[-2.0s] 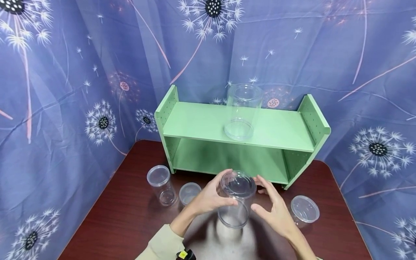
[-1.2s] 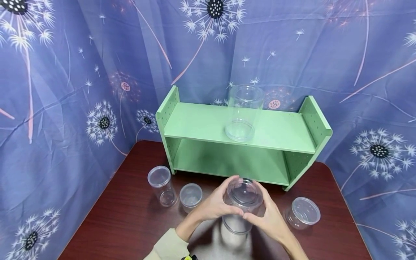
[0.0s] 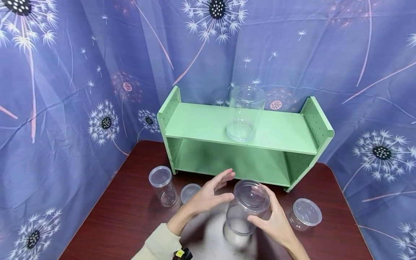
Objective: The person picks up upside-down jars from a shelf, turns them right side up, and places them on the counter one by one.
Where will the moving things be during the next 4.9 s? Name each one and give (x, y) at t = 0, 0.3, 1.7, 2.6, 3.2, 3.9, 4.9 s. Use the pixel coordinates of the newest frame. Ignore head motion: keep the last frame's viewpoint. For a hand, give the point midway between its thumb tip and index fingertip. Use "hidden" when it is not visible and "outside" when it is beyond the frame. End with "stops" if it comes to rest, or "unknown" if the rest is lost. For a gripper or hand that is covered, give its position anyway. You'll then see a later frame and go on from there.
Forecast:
medium clear plastic jar with lid: (246, 207) (250, 207) (265, 202) (265, 201) (260, 200) (254, 202) (241, 197)
left hand: (235, 182) (223, 170) (202, 160) (214, 178) (230, 192) (236, 201) (223, 194)
right hand: (256, 200) (260, 200) (283, 194) (287, 193) (285, 195) (278, 196) (280, 197)

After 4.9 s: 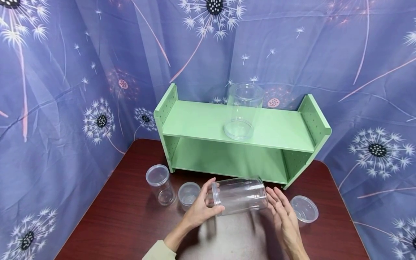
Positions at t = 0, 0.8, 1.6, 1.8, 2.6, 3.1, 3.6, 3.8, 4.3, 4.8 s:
medium clear plastic jar with lid: (239, 196) (229, 195) (226, 201) stops
left hand: (221, 192) (219, 186) (225, 189) (226, 190) (232, 194) (235, 194) (237, 191) (237, 189) (227, 152) (227, 104)
right hand: (278, 195) (304, 180) (349, 142) (347, 133) (332, 125) stops

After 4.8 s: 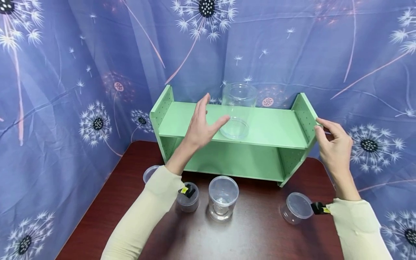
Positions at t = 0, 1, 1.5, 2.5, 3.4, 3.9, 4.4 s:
large clear plastic jar with lid: (237, 111) (237, 111) (236, 113) (217, 143) (234, 178) (242, 181) (246, 182)
left hand: (220, 104) (238, 92) (237, 94) (210, 126) (222, 159) (229, 163) (233, 164)
right hand: (320, 123) (319, 122) (319, 122) (320, 122) (321, 121) (332, 142) (308, 181)

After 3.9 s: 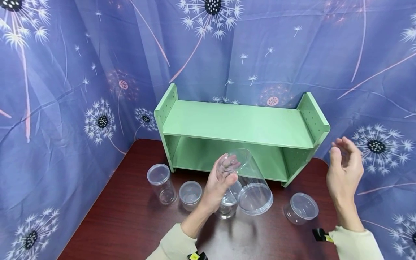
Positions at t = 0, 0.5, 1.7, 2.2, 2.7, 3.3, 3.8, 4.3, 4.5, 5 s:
large clear plastic jar with lid: (246, 181) (251, 182) (261, 187) (270, 189) (285, 191) (301, 189) (315, 186) (321, 183) (313, 184) (302, 183)
left hand: (234, 163) (238, 164) (246, 169) (252, 173) (254, 178) (227, 157) (179, 128) (153, 109) (154, 106) (162, 106)
right hand: (340, 143) (314, 182) (274, 203) (282, 201) (304, 197) (325, 193) (339, 190) (347, 185) (345, 182) (325, 180)

